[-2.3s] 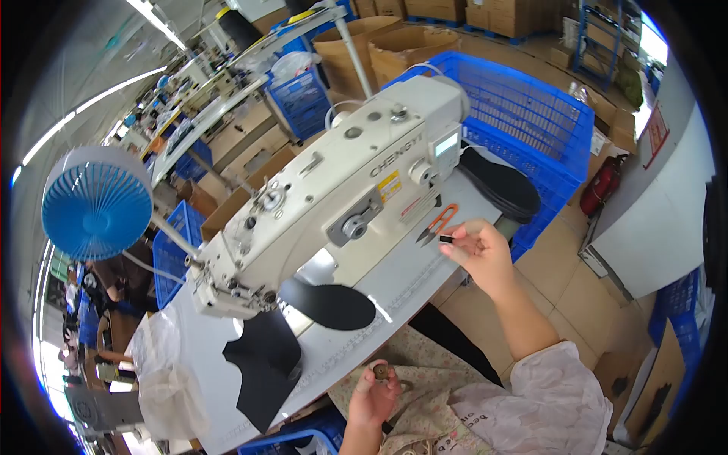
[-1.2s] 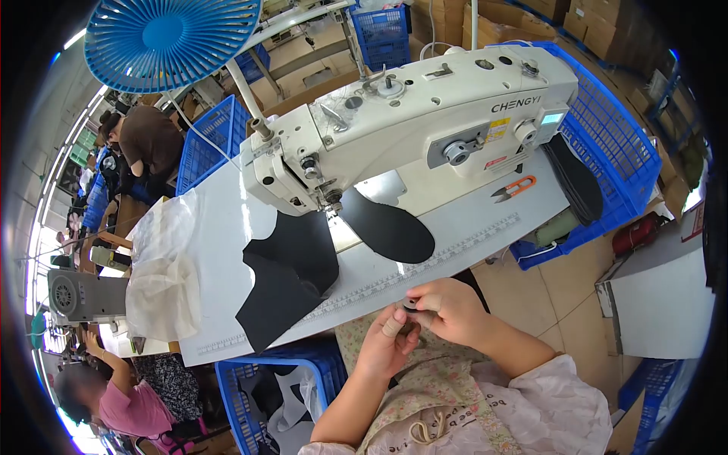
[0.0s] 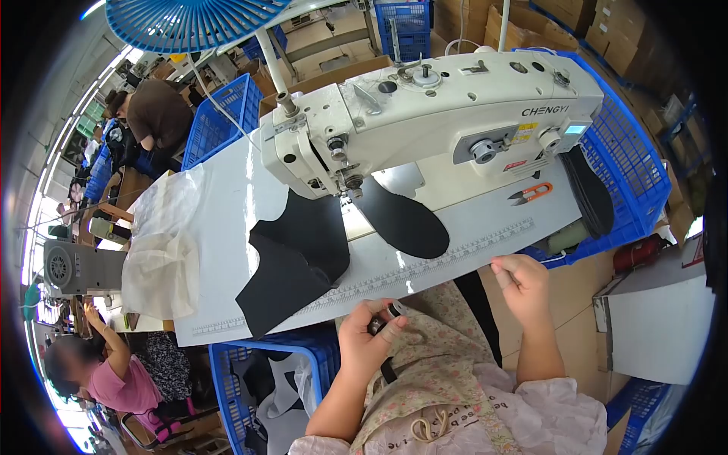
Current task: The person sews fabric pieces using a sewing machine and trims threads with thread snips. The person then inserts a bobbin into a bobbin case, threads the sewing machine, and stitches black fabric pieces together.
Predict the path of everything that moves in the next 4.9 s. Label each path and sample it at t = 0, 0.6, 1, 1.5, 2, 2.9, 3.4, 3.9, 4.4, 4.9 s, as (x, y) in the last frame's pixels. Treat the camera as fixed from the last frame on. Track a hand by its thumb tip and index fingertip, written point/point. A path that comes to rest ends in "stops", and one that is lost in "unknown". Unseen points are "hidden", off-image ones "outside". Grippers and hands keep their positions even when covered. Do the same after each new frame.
bobbin wound with black thread: (394, 309) (382, 307) (390, 308) (403, 306) (413, 302) (430, 294) (416, 311) (417, 314) (425, 320) (413, 313)
metal bobbin case: (377, 325) (366, 325) (373, 325) (381, 323) (388, 317) (400, 306) (404, 303) (409, 307) (417, 324) (398, 315)
left hand: (405, 319)/(390, 304) (394, 315)/(376, 304) (401, 316)/(387, 306) (403, 315)/(399, 304) (404, 305)/(409, 304) (385, 302)/(399, 286) (389, 299)/(405, 290) (399, 303)/(412, 297) (415, 317)/(419, 316) (410, 316)/(406, 302)
right hand: (495, 267)/(498, 263) (501, 278)/(503, 276) (484, 291)/(483, 267) (422, 324)/(406, 288) (412, 315)/(413, 300) (435, 296)/(430, 281) (421, 321)/(419, 306) (424, 323)/(422, 306) (428, 331)/(423, 313) (428, 317)/(429, 304)

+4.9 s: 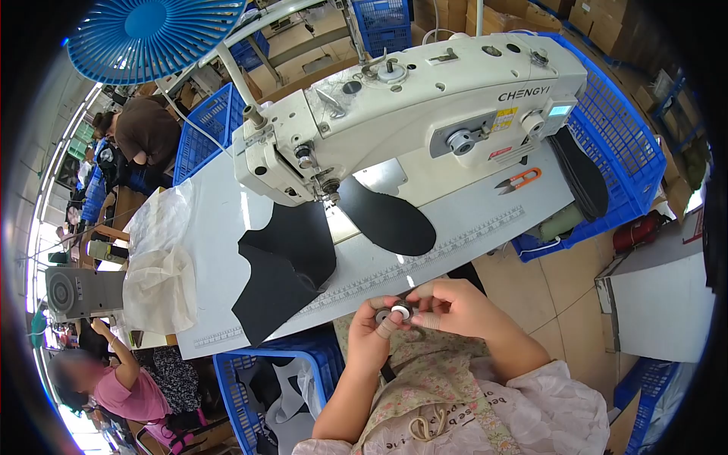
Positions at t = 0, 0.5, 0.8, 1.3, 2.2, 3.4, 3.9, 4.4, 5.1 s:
metal bobbin case: (386, 316) (393, 314) (396, 315) (396, 319) (387, 310) (391, 301) (393, 299) (378, 300) (383, 296)
left hand: (397, 316)/(394, 302) (394, 315)/(397, 297) (391, 316)/(391, 302) (381, 313)/(395, 301) (375, 300)/(382, 290) (378, 296)/(386, 288) (383, 292)/(390, 287) (362, 296)/(371, 286) (364, 300)/(385, 292)
right hand: (415, 317)/(415, 303) (414, 306)/(417, 304) (404, 307)/(408, 305) (410, 299)/(415, 296) (414, 315)/(420, 311) (408, 64)/(412, 52) (389, 101)/(394, 70) (384, 309)/(371, 289) (391, 307)/(384, 293)

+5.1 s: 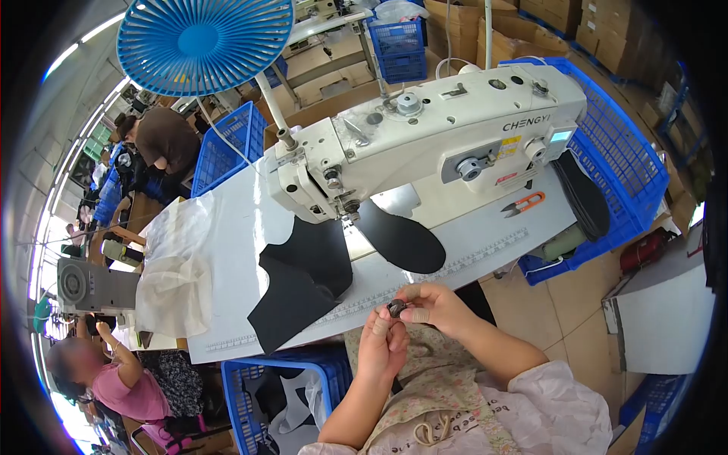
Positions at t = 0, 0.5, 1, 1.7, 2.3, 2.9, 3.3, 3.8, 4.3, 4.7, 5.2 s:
metal bobbin case: (396, 307) (421, 275) hidden hidden hidden hidden hidden hidden hidden hidden hidden
left hand: (379, 310)/(397, 304) (417, 331)/(420, 333) (375, 313)/(370, 312) (377, 312)/(374, 308) (377, 312)/(375, 307) (380, 315)/(376, 308) (378, 319)/(375, 309) (413, 303)/(410, 298) (529, 153)/(527, 147) (534, 116)/(529, 110) (533, 106)/(528, 108)
right hand: (403, 317)/(396, 305) (429, 275)/(419, 274) (381, 329)/(380, 327) (348, 323)/(348, 319) (341, 326)/(341, 318) (359, 288)/(361, 276) (365, 286)/(368, 272) (439, 325)/(432, 321) (445, 279)/(442, 276) (442, 281)/(439, 281) (440, 281)/(438, 281)

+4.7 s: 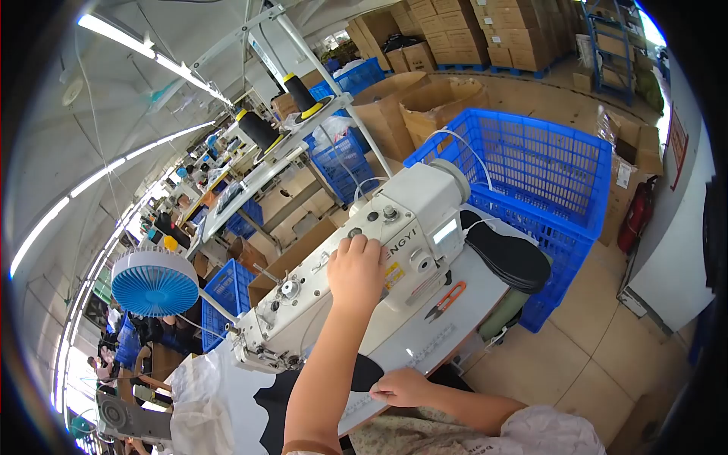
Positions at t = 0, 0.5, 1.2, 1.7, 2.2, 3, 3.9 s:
left hand: (382, 251)/(375, 250) (373, 246)/(370, 251) (323, 310)/(317, 315) (283, 322)/(278, 326) (289, 317)/(285, 322) stops
right hand: (374, 395)/(376, 394) (374, 395)/(375, 395) (369, 388)/(367, 387) (299, 293)/(302, 287) (283, 283)/(280, 279) (299, 286)/(295, 281) (294, 288)/(292, 283)

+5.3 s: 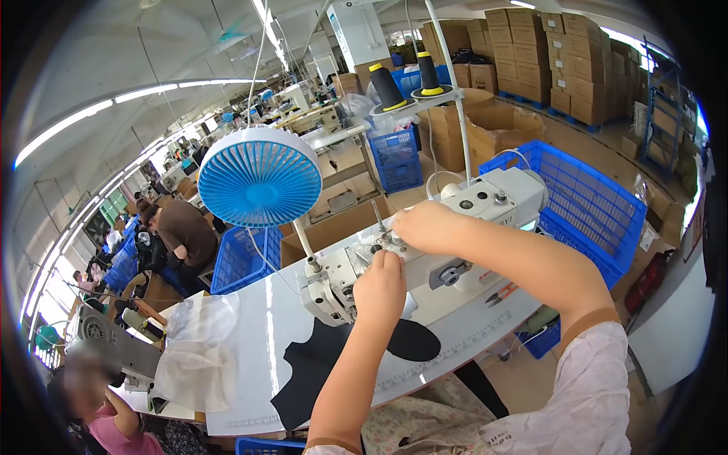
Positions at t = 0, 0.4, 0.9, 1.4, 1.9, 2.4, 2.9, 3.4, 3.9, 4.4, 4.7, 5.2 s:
orange thread snips: (502, 293) (502, 293) (502, 293) (502, 293) (496, 298) (467, 275) (402, 232) (404, 234) (477, 315) (466, 308) (481, 310) (481, 310)
black shoe upper fabric piece: (306, 370) (306, 370) (306, 370) (306, 370) (306, 370) (306, 370) (306, 370) (306, 370) (306, 370) (306, 370) (306, 370) (328, 367)
left hand: (402, 262)/(393, 267) (404, 260)/(396, 266) (401, 260)/(393, 266) (402, 262)/(396, 267) (399, 259)/(392, 266) (391, 247)/(384, 249) (389, 245)/(382, 247) (392, 257)/(386, 259) (387, 433)/(387, 433) (347, 447)/(350, 447) (322, 380)/(326, 379) (345, 350)/(343, 343)
right hand: (416, 237)/(409, 230) (410, 228)/(406, 224) (457, 178)/(467, 171) (492, 140)/(491, 155) (507, 301)/(509, 298) (478, 286)/(470, 276) (423, 238)/(414, 227) (426, 242)/(421, 238) (473, 322)/(467, 311) (464, 328)/(457, 311) (426, 338)/(420, 329) (395, 341)/(387, 329)

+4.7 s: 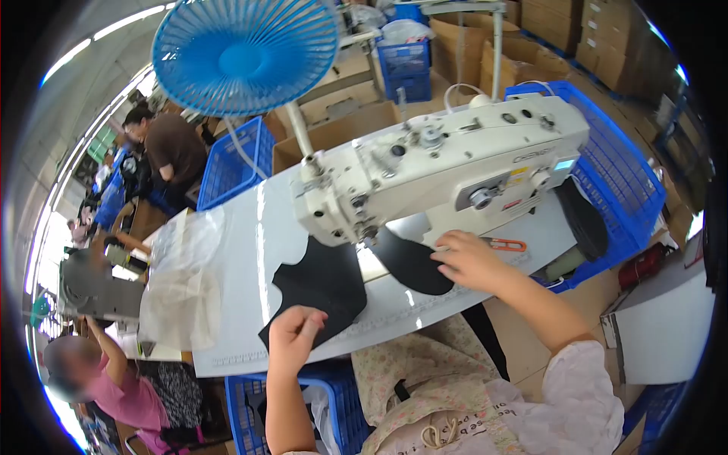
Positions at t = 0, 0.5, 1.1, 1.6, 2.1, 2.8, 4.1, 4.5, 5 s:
black oval insole piece: (414, 264) (409, 266) (416, 264) (434, 251) (425, 292) (425, 300) (417, 302) (415, 305) (404, 303)
black shoe upper fabric piece: (321, 290) (317, 299) (320, 307) (321, 311) (342, 336) (330, 339) (331, 341) (331, 341) (314, 342)
left hand: (318, 318)/(322, 317) (344, 276)/(342, 268) (354, 267)/(344, 244) (354, 272)/(346, 247) (365, 280)/(354, 258) (365, 284)/(355, 258) (365, 277)/(354, 254) stops
right hand: (443, 270)/(437, 258) (404, 268)/(395, 253) (391, 247)/(386, 239) (394, 244)/(386, 239) (384, 263)/(381, 251) stops

